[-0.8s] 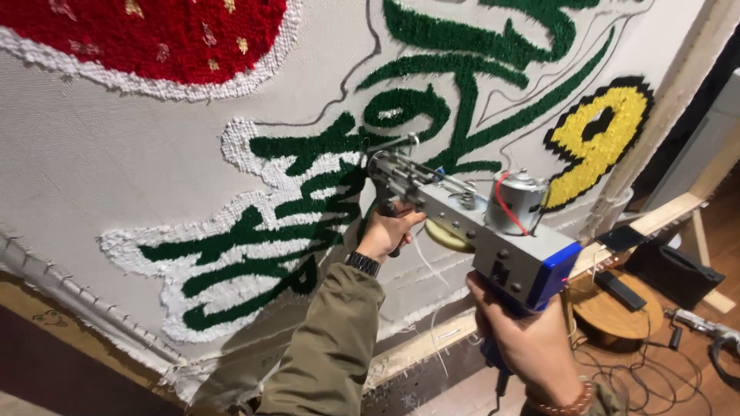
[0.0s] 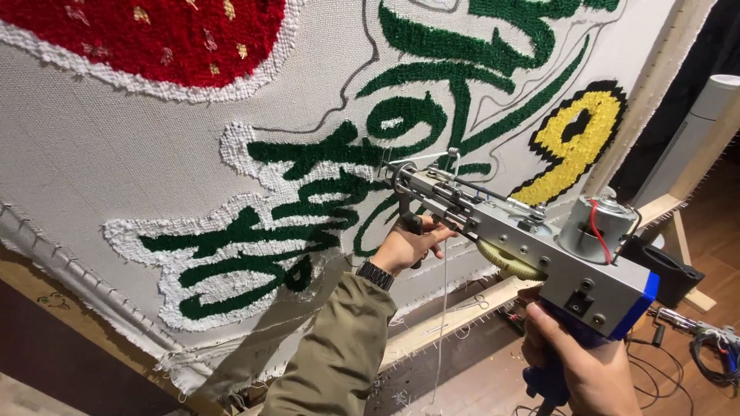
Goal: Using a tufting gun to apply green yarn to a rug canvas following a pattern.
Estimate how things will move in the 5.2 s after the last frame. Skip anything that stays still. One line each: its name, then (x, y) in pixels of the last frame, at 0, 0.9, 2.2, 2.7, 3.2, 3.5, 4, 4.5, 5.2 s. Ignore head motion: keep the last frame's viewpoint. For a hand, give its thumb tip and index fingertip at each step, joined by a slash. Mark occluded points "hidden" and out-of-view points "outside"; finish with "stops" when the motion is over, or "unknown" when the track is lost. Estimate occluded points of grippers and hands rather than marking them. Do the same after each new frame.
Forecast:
grey and blue tufting gun: (543, 257) (510, 250) (473, 224) (489, 228) (547, 255) (535, 255) (521, 253) stops
left hand: (453, 229)/(449, 239) (442, 237)/(438, 246) (413, 211)/(413, 214) (430, 209)/(431, 209) (459, 229)/(459, 235) (455, 237)/(441, 244) (451, 241)/(444, 247) (453, 246)/(433, 252) (450, 244)/(421, 251)
right hand: (531, 306)/(543, 320) (501, 302)/(509, 311) (451, 275)/(478, 260) (470, 279)/(477, 287) (530, 306)/(546, 315) (524, 311)/(534, 313) (509, 304)/(522, 320) (512, 306)/(515, 310) (510, 304)/(521, 316)

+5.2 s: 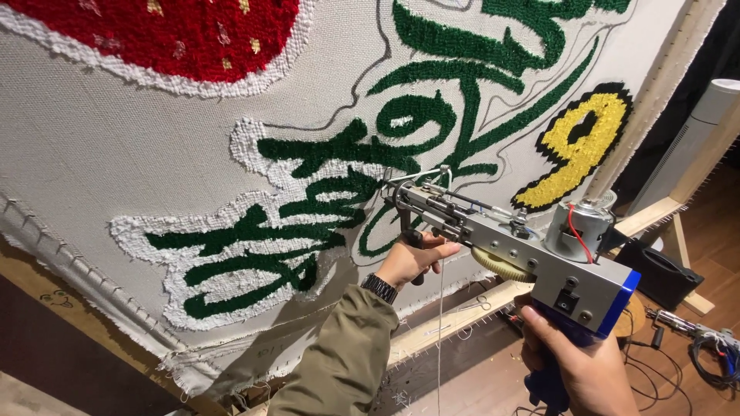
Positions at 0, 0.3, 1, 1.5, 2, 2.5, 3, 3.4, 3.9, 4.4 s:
grey and blue tufting gun: (536, 257) (515, 248) (477, 231) (493, 227) (552, 252) (553, 260) (538, 254) (496, 231) (484, 221) (494, 209)
left hand: (459, 246)/(429, 253) (450, 238)/(443, 241) (425, 217)/(416, 220) (434, 210)/(431, 210) (462, 227)/(444, 238) (468, 244)/(453, 249) (465, 244)/(448, 250) (440, 224)/(434, 229) (429, 216)/(422, 217) (436, 201)/(431, 203)
right hand: (524, 309)/(535, 321) (504, 299)/(513, 313) (464, 281)/(485, 278) (473, 274)/(482, 281) (535, 305)/(548, 309) (541, 313)/(548, 320) (526, 304)/(534, 315) (488, 285)/(495, 275) (469, 269)/(478, 269) (478, 259)/(486, 250)

